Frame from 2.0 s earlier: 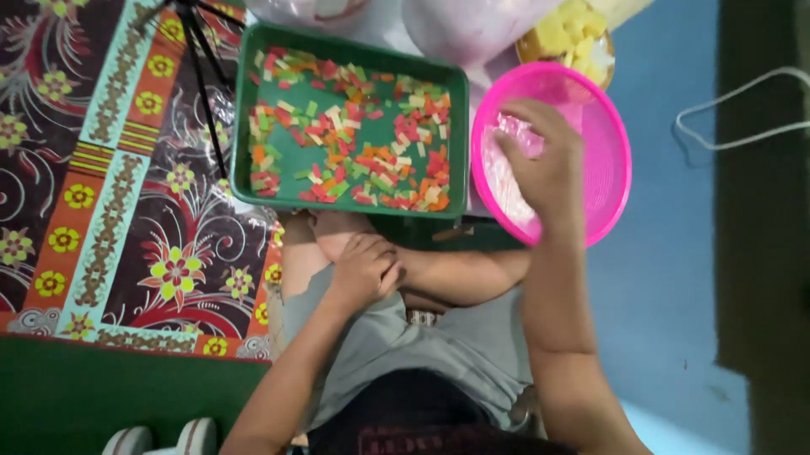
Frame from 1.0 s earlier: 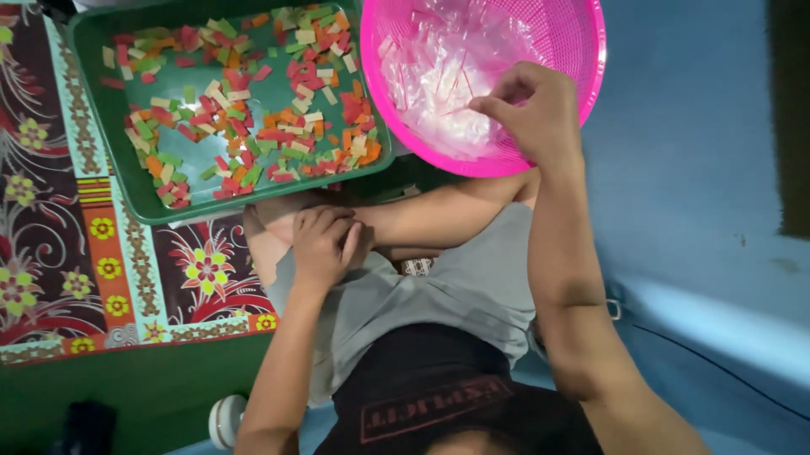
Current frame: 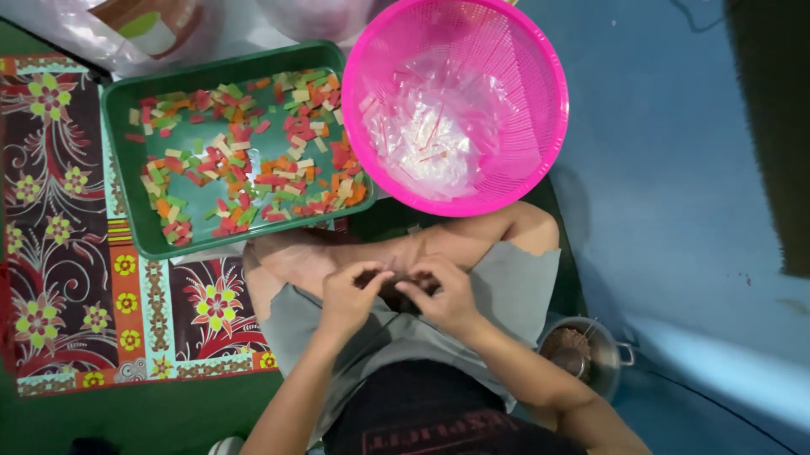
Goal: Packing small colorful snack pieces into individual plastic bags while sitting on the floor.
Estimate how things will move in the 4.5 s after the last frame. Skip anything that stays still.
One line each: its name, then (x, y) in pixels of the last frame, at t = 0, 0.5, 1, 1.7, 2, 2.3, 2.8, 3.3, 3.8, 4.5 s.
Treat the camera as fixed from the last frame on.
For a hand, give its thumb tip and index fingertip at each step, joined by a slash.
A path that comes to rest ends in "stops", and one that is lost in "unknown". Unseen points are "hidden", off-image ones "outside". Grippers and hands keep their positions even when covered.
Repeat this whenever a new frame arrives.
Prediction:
small clear zip bag: (396, 268) (399, 274) (395, 276) (252, 262) (224, 255) (206, 246) (249, 208) (255, 201) (295, 231) (337, 230)
green snack piece: hidden hidden hidden hidden hidden (271, 187) (251, 194) hidden hidden hidden
left hand: (392, 275)/(383, 268) (404, 287)/(400, 282) (388, 276)/(387, 272) (249, 286)/(238, 278) (221, 275)/(209, 271) (210, 261)/(197, 255) (253, 217)/(220, 189) (258, 214)/(240, 197) (290, 239)/(288, 225) (338, 253)/(332, 245)
right hand: (393, 283)/(409, 272) (404, 278)/(403, 271) (400, 278)/(404, 273) (296, 200)/(283, 181) (285, 186)/(283, 177) (284, 187)/(278, 183) (263, 194)/(254, 185) (264, 194)/(250, 179) (305, 235)/(304, 224) (343, 247)/(346, 246)

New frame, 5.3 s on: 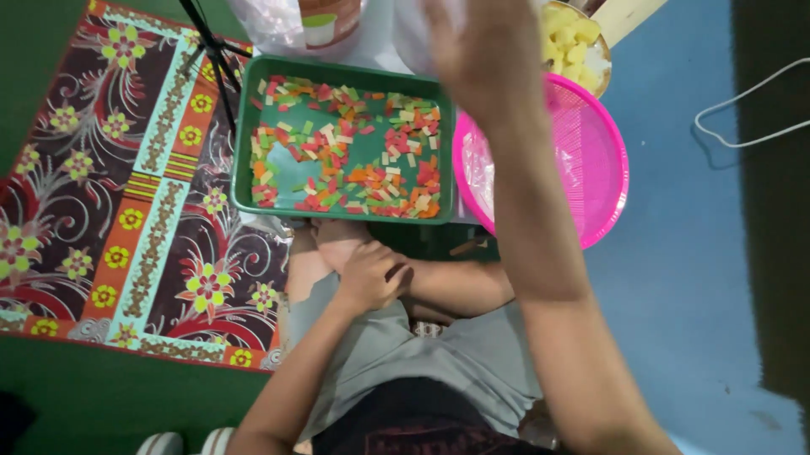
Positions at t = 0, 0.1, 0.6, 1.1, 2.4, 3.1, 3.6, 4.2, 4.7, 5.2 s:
small clear zip bag: hidden hidden hidden hidden (478, 282) (446, 264) (406, 268) (353, 258) (282, 231) (286, 168)
orange snack piece: hidden hidden hidden hidden hidden hidden hidden hidden (344, 175) (352, 155)
left hand: (407, 272)/(403, 264) (407, 271)/(403, 264) (411, 270)/(412, 264) (411, 272)/(411, 267) (454, 280)/(458, 275) (432, 280)/(433, 274) (394, 276)/(392, 272) (339, 272)/(346, 266) (277, 243)/(272, 235) (288, 181)/(281, 167)

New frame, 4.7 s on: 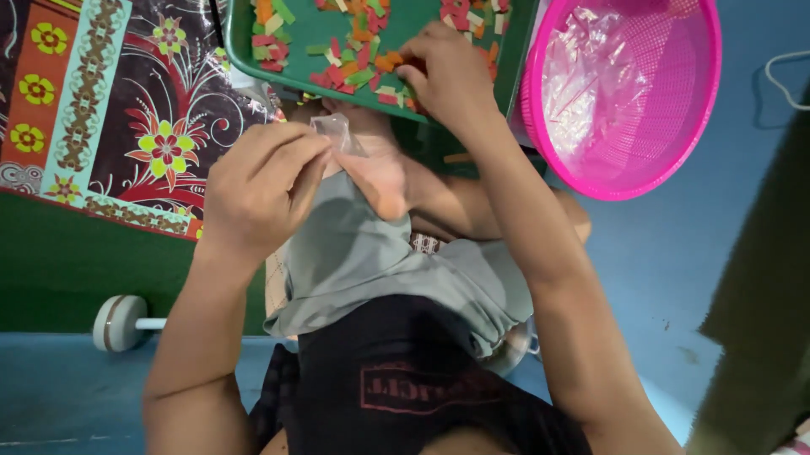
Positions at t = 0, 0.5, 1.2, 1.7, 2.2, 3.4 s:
small clear zip bag: (334, 134) (353, 38) (391, 59) (395, 54) (413, 130) hidden
orange snack piece: (395, 58) (426, 35) (401, 47) (381, 57) hidden hidden
left hand: (322, 148)/(322, 139) (348, 58)/(349, 35) (382, 74)/(382, 34) (380, 72)/(380, 40) (405, 120)/(421, 108) (417, 190)/(418, 178)
right hand: (405, 71)/(406, 53) (434, 52)/(431, 41) (407, 38)/(408, 21) (415, 69)/(417, 35) (427, 132)/(429, 124) outside

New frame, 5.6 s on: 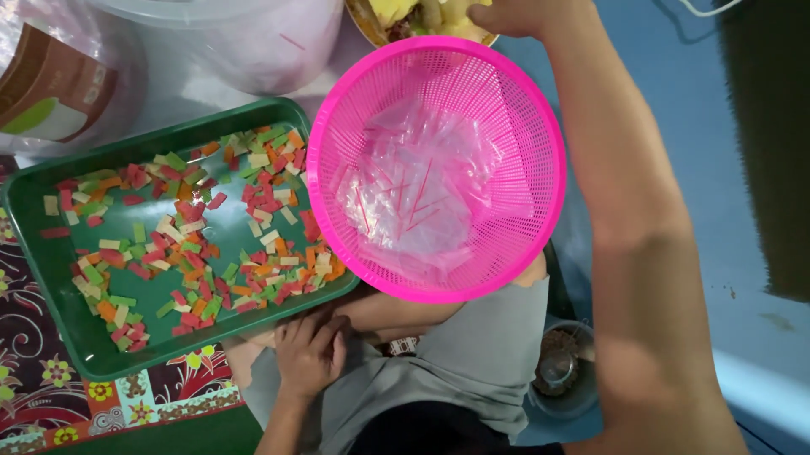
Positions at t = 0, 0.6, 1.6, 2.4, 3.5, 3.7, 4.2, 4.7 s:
left hand: (341, 331)/(341, 314) (341, 334)/(341, 316) (349, 343)/(348, 333) (380, 295)/(356, 283) (390, 293)/(362, 289) (395, 300)/(369, 299) (410, 312)/(381, 304) (376, 334)/(366, 303)
right hand: (477, 16)/(495, 10) (477, 13)/(496, 6) outside (603, 277)/(587, 289) (568, 263)/(569, 261) (571, 271)/(573, 264) (574, 296)/(576, 272) (570, 292)/(570, 288)

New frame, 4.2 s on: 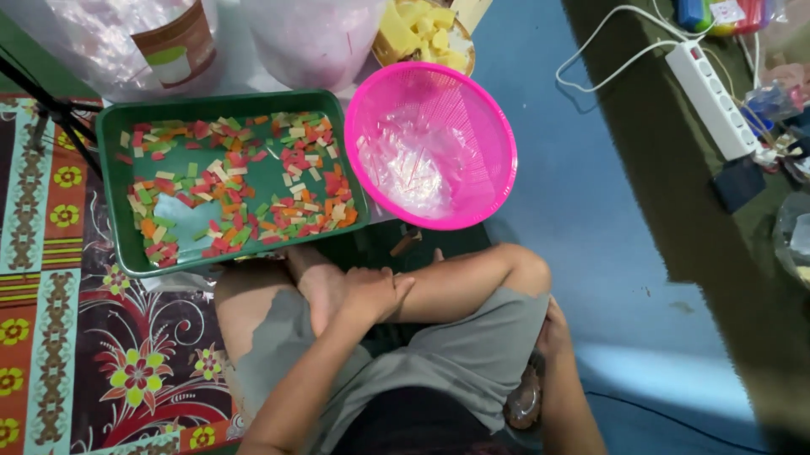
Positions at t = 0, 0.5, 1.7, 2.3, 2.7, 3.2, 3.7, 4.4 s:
small clear zip bag: hidden hidden hidden hidden hidden (447, 224) (396, 289) (373, 292)
left hand: (413, 277)/(383, 286) (379, 310)/(370, 285) (360, 317)/(371, 295) (364, 322)/(370, 297) (377, 332)/(367, 311) (383, 288)/(374, 265) (371, 290)/(372, 285) (370, 293)/(372, 284)
right hand: (542, 297)/(540, 280) (537, 295)/(537, 290) (389, 289)/(406, 256) (446, 184)/(450, 162) (450, 163)/(452, 164) (456, 227)/(461, 227) (420, 272)/(421, 270) (375, 297)/(375, 291)

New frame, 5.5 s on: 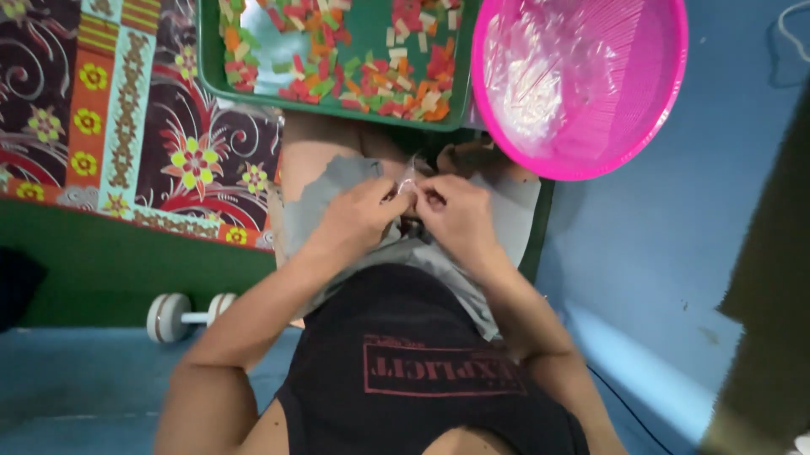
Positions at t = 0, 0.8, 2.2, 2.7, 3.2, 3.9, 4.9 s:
small clear zip bag: (409, 178) (337, 127) (373, 66) (385, 77) (397, 117) (401, 157) hidden
left hand: (403, 198)/(405, 199) (320, 137)/(315, 132) (372, 83)/(362, 47) (371, 88)/(369, 63) (381, 117)/(394, 107) (393, 145)/(394, 144) outside
right hand: (416, 190)/(420, 190) (395, 101)/(403, 73) (394, 65)/(386, 46) (407, 71)/(404, 52) (402, 121)/(405, 103) (410, 150)/(410, 149) (430, 207)/(429, 190)

